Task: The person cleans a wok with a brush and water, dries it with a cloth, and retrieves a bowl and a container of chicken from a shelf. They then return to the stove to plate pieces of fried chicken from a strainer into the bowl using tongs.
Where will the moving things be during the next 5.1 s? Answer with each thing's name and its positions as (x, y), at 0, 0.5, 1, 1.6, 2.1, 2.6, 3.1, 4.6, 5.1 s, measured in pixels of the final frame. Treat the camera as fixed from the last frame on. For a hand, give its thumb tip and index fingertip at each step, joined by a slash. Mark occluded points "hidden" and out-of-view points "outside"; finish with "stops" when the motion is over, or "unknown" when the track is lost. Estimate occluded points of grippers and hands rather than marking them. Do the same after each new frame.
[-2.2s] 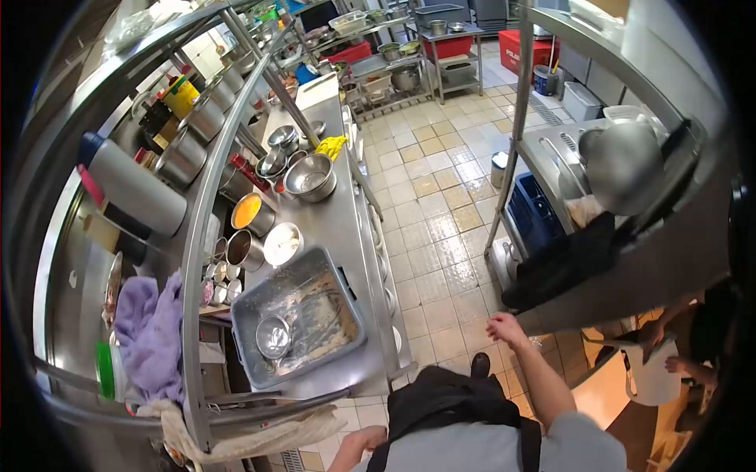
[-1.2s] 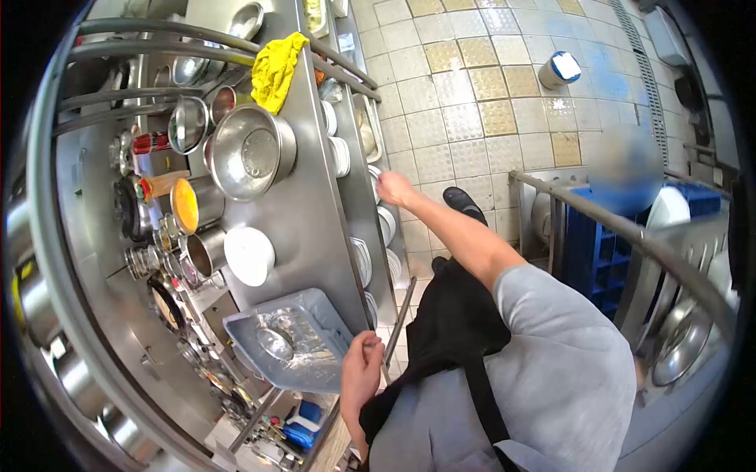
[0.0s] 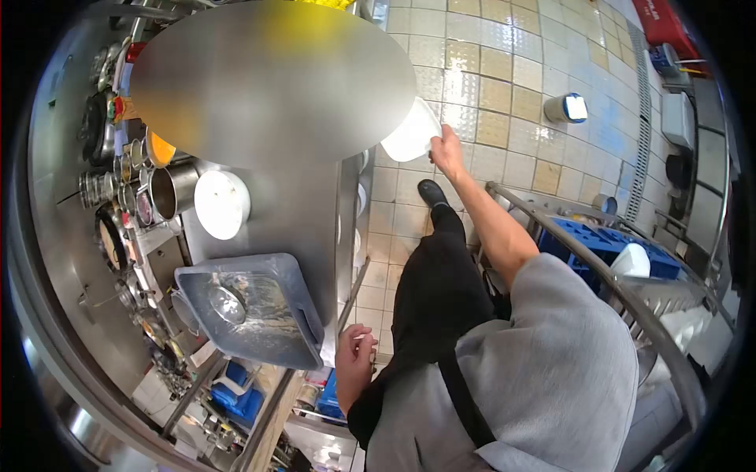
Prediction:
white square bowl: (409, 131) (370, 339) (327, 429) (256, 415) (210, 385) (184, 374) (189, 376) (214, 321) (214, 321)
white tub with green lid: outside outside outside outside outside (176, 470) (175, 469) outside (107, 440)
left hand: (368, 337)/(363, 327) (357, 403)/(354, 390) (328, 436)/(325, 428) (263, 424)/(258, 415) (214, 394)/(210, 385) (187, 380)/(183, 371) (183, 372)/(184, 367) (130, 314)/(129, 304) (155, 310)/(156, 300)
right hand: (435, 140)/(433, 134) (386, 336)/(374, 324) (325, 418)/(310, 414) (250, 409)/(238, 401) (184, 411)/(176, 408) (163, 469)/outside (191, 399)/(188, 390) outside unknown

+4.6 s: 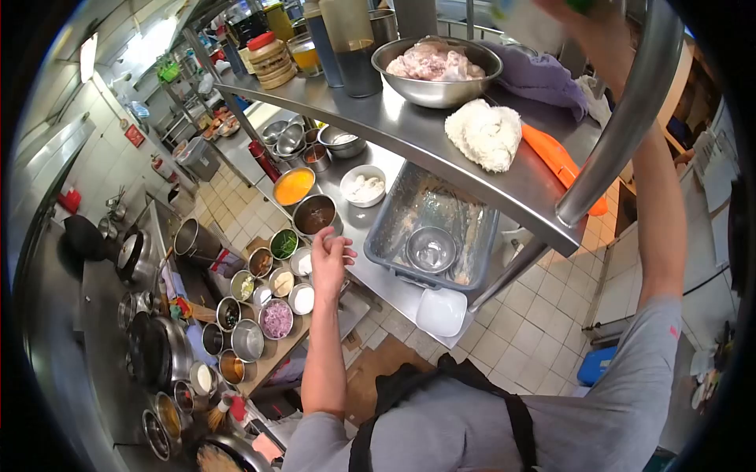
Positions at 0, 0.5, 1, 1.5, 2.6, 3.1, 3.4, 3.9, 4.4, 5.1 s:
white square bowl: (441, 312) (441, 312) (441, 312) (441, 312) (441, 312) (441, 312) (441, 312) (441, 312) (428, 340) outside
white tub with green lid: (537, 17) (395, 25) (398, 23) (398, 23) (398, 23) (398, 23) hidden hidden hidden hidden
orange-handled knife: (558, 159) (558, 159) (558, 159) (558, 159) (558, 159) (576, 118) (579, 116) hidden hidden hidden
steel bowl of raw chicken: (436, 71) (436, 71) (436, 71) (448, 74) (482, 73) (482, 73) hidden hidden hidden hidden
bunched white cloth: (484, 133) (484, 133) (484, 133) (484, 133) (484, 133) (488, 126) (497, 147) hidden hidden hidden
purple cloth: (537, 78) (537, 78) (508, 70) (533, 85) (579, 96) (579, 96) hidden hidden hidden hidden
left hand: (340, 240)/(335, 231) (367, 317)/(360, 310) (383, 277)/(371, 266) (398, 67)/(391, 82) (485, 97)/(433, 82) (505, 149)/(494, 112) (523, 170)/(491, 111) (466, 462)/(466, 461) outside outside
right hand: outside (376, 10)/outside (534, 94)/(512, 62) (504, 63)/(486, 35) (568, 97)/(552, 70) (611, 145)/(601, 131) (600, 123)/(593, 113) (453, 333)/(457, 344) (445, 350)/(445, 354) outside

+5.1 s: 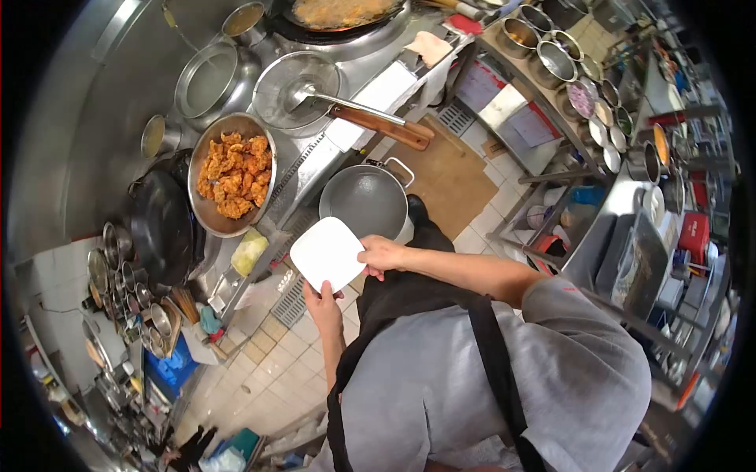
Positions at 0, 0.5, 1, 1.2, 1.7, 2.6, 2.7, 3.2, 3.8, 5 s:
white square bowl: (328, 254) (302, 313) (241, 311) (223, 318) (197, 320) (168, 286) (166, 286) (170, 275) (170, 263) (171, 267)
metal tongs: hidden hidden (360, 164) (335, 188) (203, 89) (209, 86) (211, 85) (216, 81) (225, 175) (230, 151)
left hand: (326, 281)/(319, 271) (319, 336)/(317, 334) (254, 332)/(252, 326) (236, 338)/(234, 330) (208, 341)/(210, 339) (178, 310)/(179, 306) (175, 311)/(176, 307) (179, 300)/(180, 296) (178, 287)/(180, 283) (179, 291)/(181, 287)
right hand: (361, 260)/(358, 263) (373, 166)/(378, 166) (359, 170)/(365, 161) (366, 192)/(378, 155) (217, 100)/(242, 95) (223, 86)/(230, 82) (213, 89)/(219, 87) (236, 88)/(239, 76) (248, 175)/(240, 159) (243, 147)/(249, 153)

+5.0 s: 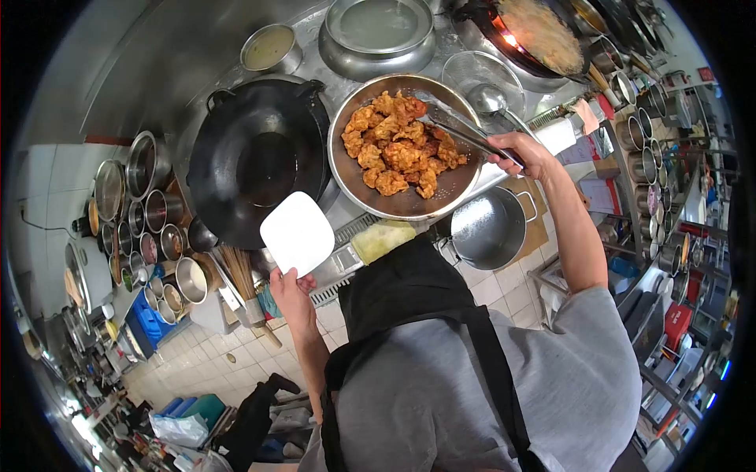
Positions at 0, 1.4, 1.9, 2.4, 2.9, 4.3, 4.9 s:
white square bowl: (297, 234) (322, 215) (333, 202) (382, 172) (322, 196) (320, 217) (346, 199)
metal tongs: (463, 130) (472, 131) (471, 144) (435, 178) (466, 144) (469, 166) (457, 173)
fried chicken piece: hidden hidden (453, 139) (383, 171) (324, 190) (321, 212) (348, 193)
fried chicken piece: hidden hidden hidden hidden hidden (435, 150) (416, 137)
left hand: (291, 268)/(290, 263) (308, 249)/(307, 242) (316, 235)/(317, 230) (357, 195)/(359, 190) (308, 228)/(307, 219) (309, 251)/(308, 243) (327, 228)/(327, 220)
right hand: (491, 139)/(488, 147) (490, 158)/(497, 153) (488, 174)/(491, 164) (494, 205)/(474, 175) (507, 170)/(499, 145) (506, 197)/(501, 165) (505, 210)/(490, 189)

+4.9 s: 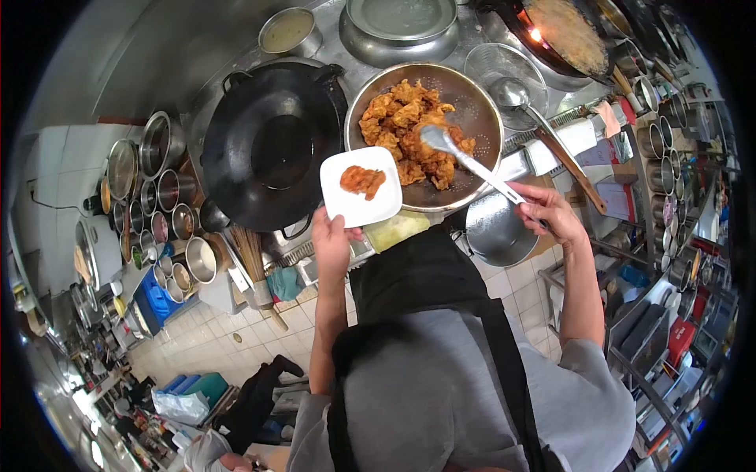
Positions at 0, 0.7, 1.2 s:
white square bowl: (360, 186) (364, 184) (328, 212)
metal tongs: (475, 166) (504, 146) (475, 154)
fried chicken piece: (363, 181) (350, 188) (319, 218)
fried chicken piece: (435, 127) (375, 174) (337, 202)
left hand: (339, 215)/(340, 206) (343, 213)/(343, 204) (317, 245)/(315, 236)
right hand: (522, 208)/(508, 186) (533, 184)/(535, 156) (519, 176)/(507, 149)

